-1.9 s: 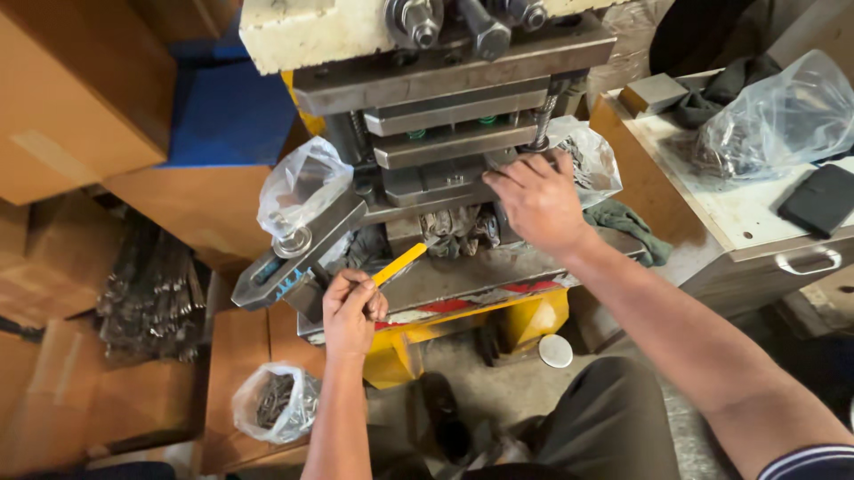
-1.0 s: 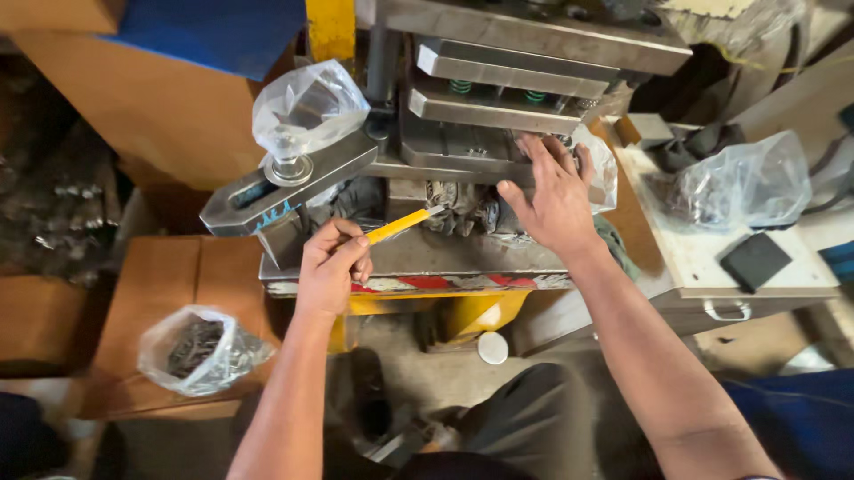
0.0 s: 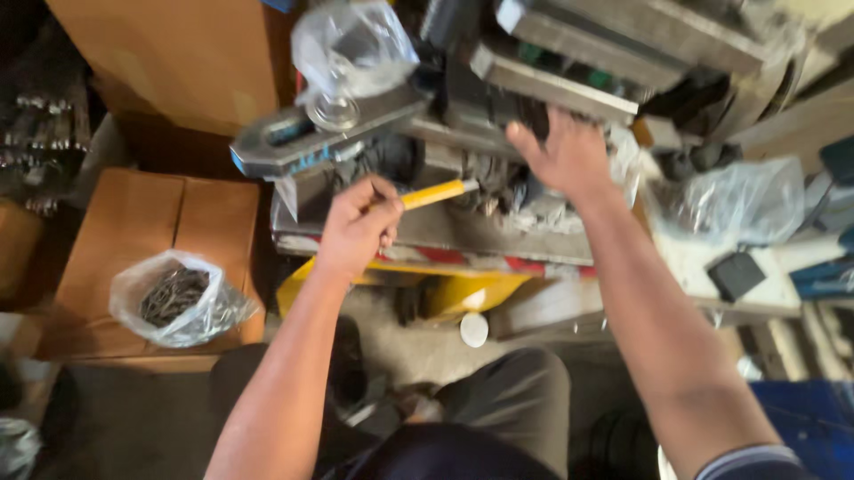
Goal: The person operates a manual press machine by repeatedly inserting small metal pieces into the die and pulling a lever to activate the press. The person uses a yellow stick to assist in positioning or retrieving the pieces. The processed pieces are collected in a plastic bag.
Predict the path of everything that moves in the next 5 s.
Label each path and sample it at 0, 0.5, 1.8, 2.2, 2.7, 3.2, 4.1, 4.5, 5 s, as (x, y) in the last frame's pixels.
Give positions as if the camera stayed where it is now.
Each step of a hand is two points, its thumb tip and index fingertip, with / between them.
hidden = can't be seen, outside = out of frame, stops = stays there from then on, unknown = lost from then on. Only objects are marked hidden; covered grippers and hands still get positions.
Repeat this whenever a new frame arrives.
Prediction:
yellow stick: (432, 195) (432, 190) (431, 190) (434, 194) (431, 192) (431, 192) (431, 192) (437, 192) (486, 143)
left hand: (398, 198)/(395, 200) (396, 200)/(390, 198) (402, 199)/(397, 201) (407, 203)/(400, 204) (405, 201)/(400, 204) (407, 204)/(401, 205) (405, 201)/(400, 205) (409, 199)/(404, 203) (455, 160)/(453, 159)
right hand: (511, 125)/(554, 88) (552, 208)/(559, 190) (522, 134)/(549, 96) (511, 104)/(540, 81) (514, 104)/(540, 80) (508, 101)/(539, 83) (514, 115)/(557, 81) (524, 153)/(550, 104) (529, 155)/(555, 115)

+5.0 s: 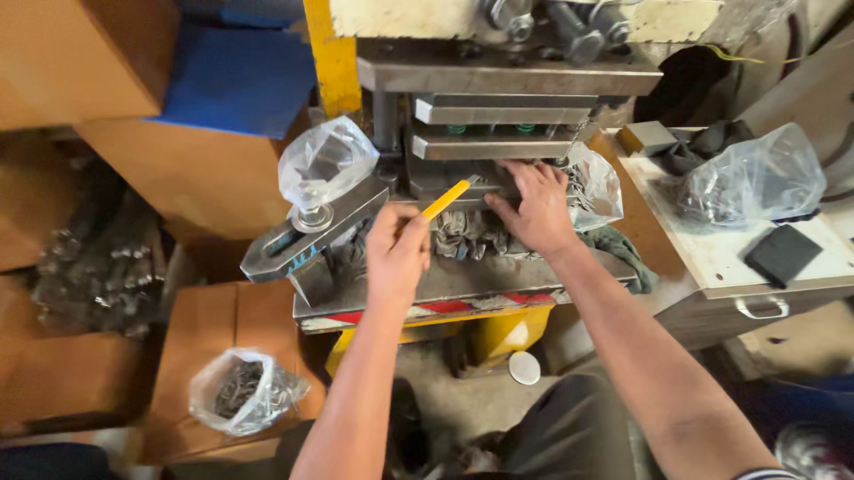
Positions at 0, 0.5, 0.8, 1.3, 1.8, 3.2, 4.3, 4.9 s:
yellow stick: (444, 201) (460, 171) (464, 171) (428, 217) (401, 235) (403, 237) (399, 242) (398, 243)
small metal pin: hidden hidden hidden (491, 175) (494, 163) (472, 173) hidden hidden
left hand: (421, 222)/(419, 222) (446, 180)/(441, 179) (452, 181)/(447, 180) (403, 247)/(400, 246) (377, 260)/(375, 262) (387, 259)/(386, 261) stops
right hand: (491, 200)/(502, 161) (488, 201)/(499, 164) (487, 200)/(496, 163) (496, 195)/(496, 183) (509, 182)/(502, 177) (491, 184)/(488, 174) (459, 172)/(484, 132) (460, 167)/(483, 132)

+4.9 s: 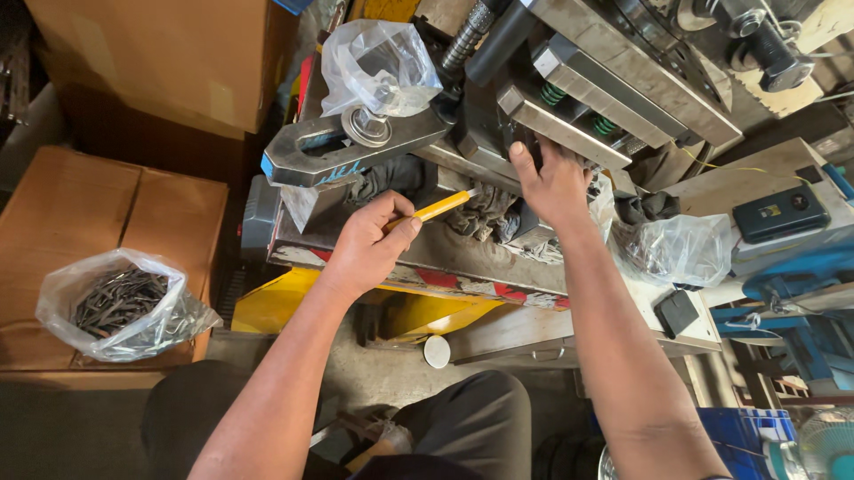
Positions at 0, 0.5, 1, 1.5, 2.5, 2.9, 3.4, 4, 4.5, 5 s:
yellow stick: (440, 207) (442, 205) (445, 206) (444, 211) (437, 208) (428, 209) (425, 212) (424, 210) (525, 165) (525, 160)
left hand: (418, 223)/(413, 224) (418, 225)/(413, 225) (419, 227)/(414, 227) (417, 232)/(413, 230) (403, 215)/(400, 215) (394, 210)/(391, 208) (391, 213)/(389, 211) (385, 216)/(387, 210) (503, 172)/(501, 170) (508, 167)/(506, 163)
right hand: (514, 150)/(539, 123) (514, 172)/(554, 134) (499, 181)/(555, 126) (507, 186)/(557, 136) (526, 244)/(534, 232) (507, 250)/(505, 249) (515, 255)/(512, 261) (521, 260)/(514, 269) (521, 268)/(518, 272) (517, 268)/(514, 271)

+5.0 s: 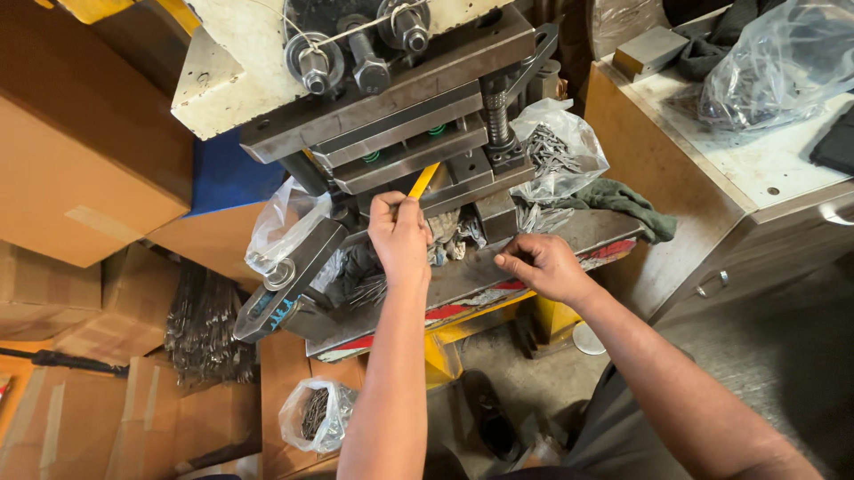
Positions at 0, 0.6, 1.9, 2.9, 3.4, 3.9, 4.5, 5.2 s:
yellow stick: (422, 183) (402, 190) (389, 275) (395, 272) stops
left hand: (412, 200)/(407, 200) (388, 207)/(383, 207) (364, 298)/(359, 297) (371, 295)/(366, 294) (369, 292)/(364, 291) (370, 293)/(365, 292) (374, 291)/(369, 292) (379, 286)/(375, 289)
right hand: (498, 261)/(508, 261) (495, 262)/(505, 260) (444, 233)/(447, 172) (445, 211)/(441, 161) (500, 157)/(499, 159) (503, 194)/(497, 179) (457, 193)/(441, 179) (444, 202)/(442, 164)

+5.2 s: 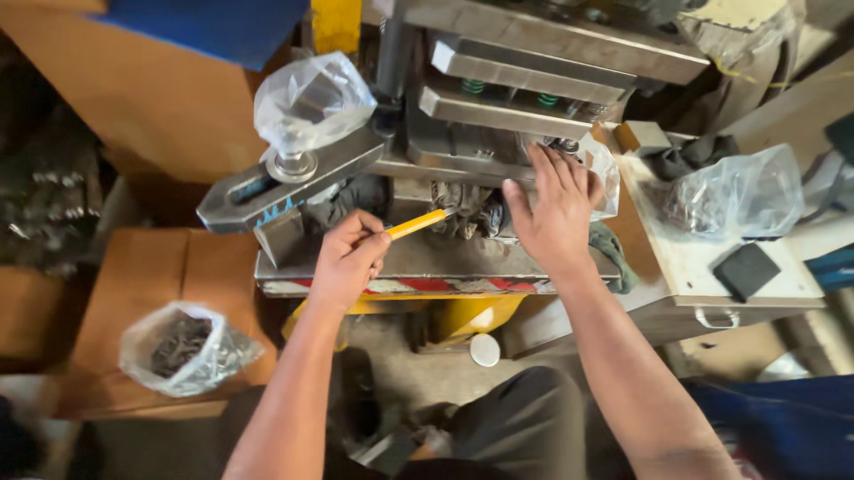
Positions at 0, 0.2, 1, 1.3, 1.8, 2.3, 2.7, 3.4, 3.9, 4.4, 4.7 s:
right hand: (509, 186)/(532, 148) (494, 176)/(528, 131) (475, 150)/(507, 109) (478, 158)/(507, 114) (517, 242)/(518, 234) (519, 249)/(518, 232) (516, 243)/(516, 237) (539, 222)/(539, 217) (463, 151)/(502, 105) (468, 148)/(504, 105) (474, 153)/(527, 104)

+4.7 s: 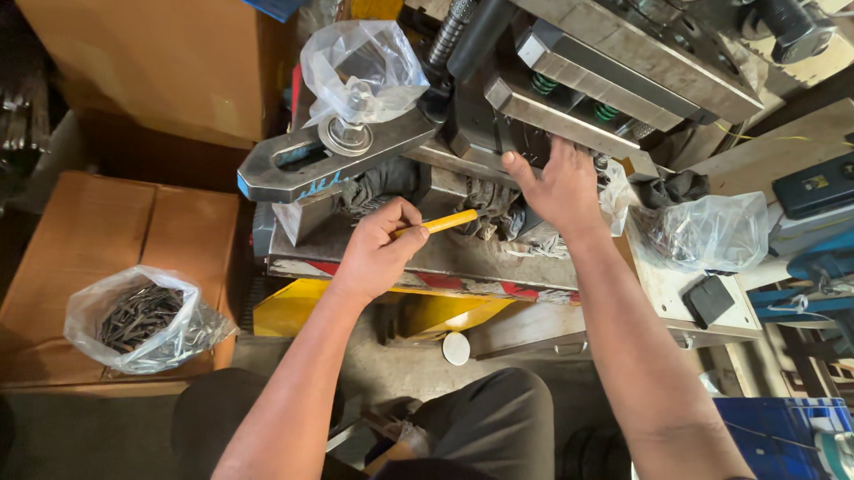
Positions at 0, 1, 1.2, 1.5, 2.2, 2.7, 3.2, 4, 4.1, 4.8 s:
yellow stick: (447, 221) (450, 222) (448, 225) (448, 227) (446, 183) (458, 140) (445, 152) (471, 151) (467, 151) (454, 151)
left hand: (426, 234)/(417, 236) (425, 235)/(417, 237) (425, 233)/(417, 235) (423, 238)/(417, 240) (405, 190)/(401, 191) (441, 141)/(441, 139) (420, 173)/(419, 166) (448, 159)/(447, 153) (442, 157)/(440, 150) (432, 172)/(430, 168)
right hand: (506, 162)/(560, 123) (505, 184)/(567, 133) (513, 181)/(563, 130) (511, 187)/(557, 136) (483, 166)/(507, 102) (488, 175)/(512, 112) (482, 179)/(496, 121) (477, 187)/(507, 118) (475, 186)/(507, 117) (475, 180)/(485, 121)

